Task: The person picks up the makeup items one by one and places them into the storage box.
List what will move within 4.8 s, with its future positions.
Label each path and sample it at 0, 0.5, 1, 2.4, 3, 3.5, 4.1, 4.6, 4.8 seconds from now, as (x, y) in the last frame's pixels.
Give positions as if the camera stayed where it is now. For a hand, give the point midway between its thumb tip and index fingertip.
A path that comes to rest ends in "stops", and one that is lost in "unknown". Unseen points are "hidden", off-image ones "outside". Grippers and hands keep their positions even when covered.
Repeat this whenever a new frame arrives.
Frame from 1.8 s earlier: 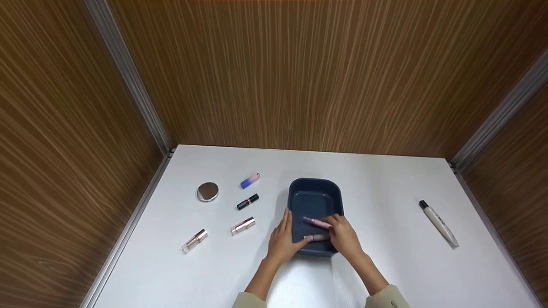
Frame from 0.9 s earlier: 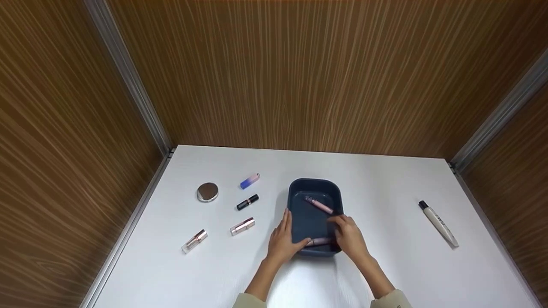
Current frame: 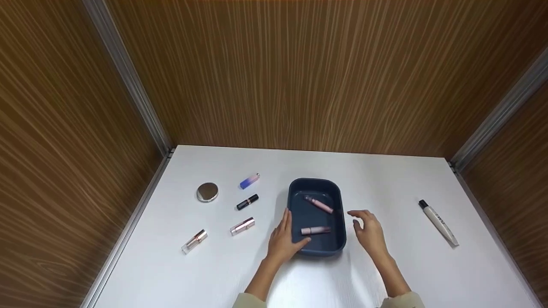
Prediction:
right hand: (356, 215) (368, 214) (387, 209) (432, 212) (447, 219) (448, 225) (446, 225) stops

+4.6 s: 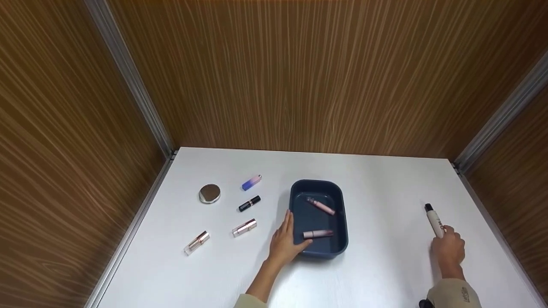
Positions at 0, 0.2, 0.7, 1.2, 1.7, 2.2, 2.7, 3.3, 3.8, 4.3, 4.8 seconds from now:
cream tube with black cap: (437, 225) (436, 225) (436, 226) (436, 228) (432, 227) (426, 224) (419, 221) (411, 218) (403, 218) (397, 218) (392, 217)
right hand: (446, 231) (446, 229) (445, 230) (445, 232) (442, 232) (436, 230) (430, 227) (422, 226) (414, 226) (409, 226) (404, 225)

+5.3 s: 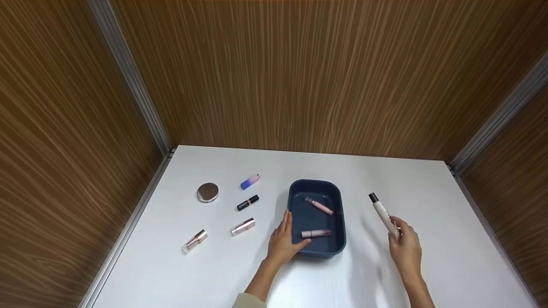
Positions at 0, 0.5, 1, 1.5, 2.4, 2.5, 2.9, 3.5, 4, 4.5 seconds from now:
cream tube with black cap: (384, 216) (377, 215) (371, 216) (365, 214) (355, 213) (355, 212) (350, 213) (345, 213) (341, 212) (338, 212)
right hand: (396, 224) (389, 224) (382, 224) (376, 222) (366, 220) (366, 219) (361, 219) (356, 219) (352, 217) (350, 216)

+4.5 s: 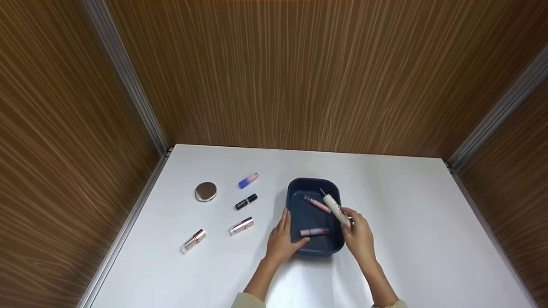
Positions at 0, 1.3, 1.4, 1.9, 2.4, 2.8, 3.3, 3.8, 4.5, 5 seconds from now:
cream tube with black cap: (337, 210) (326, 210) (326, 210) (324, 210) (321, 209) (313, 214) stops
right hand: (348, 215) (337, 214) (337, 215) (334, 213) (331, 211) (333, 211) (335, 217) stops

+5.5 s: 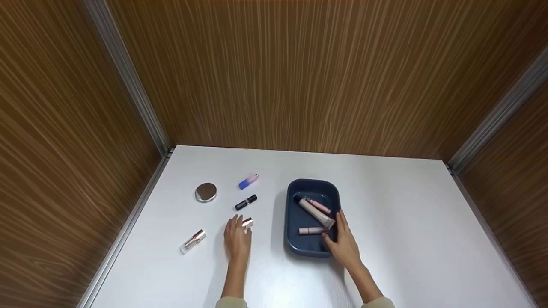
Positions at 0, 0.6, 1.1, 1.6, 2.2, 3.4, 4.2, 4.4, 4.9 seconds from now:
rose gold lipstick: (242, 226) (242, 226) (242, 225) (243, 226) (243, 226) (251, 226) (256, 223) (257, 224) (264, 223)
left hand: (251, 221) (245, 224) (246, 224) (247, 225) (248, 225) (256, 225) (260, 223) (261, 224) (267, 223)

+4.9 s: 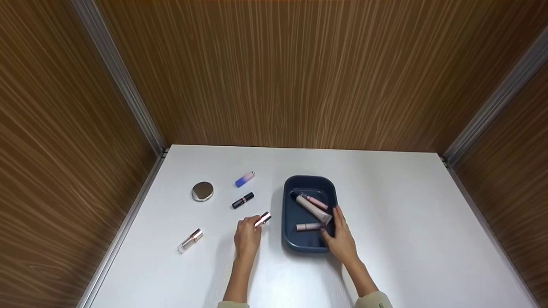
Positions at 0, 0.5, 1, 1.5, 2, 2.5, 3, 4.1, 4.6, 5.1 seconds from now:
rose gold lipstick: (261, 221) (268, 221) (277, 223) (286, 225) (292, 226) (296, 228) (301, 229) (307, 231) stops
left hand: (265, 221) (272, 220) (282, 221) (289, 223) (295, 224) (298, 226) (303, 226) stops

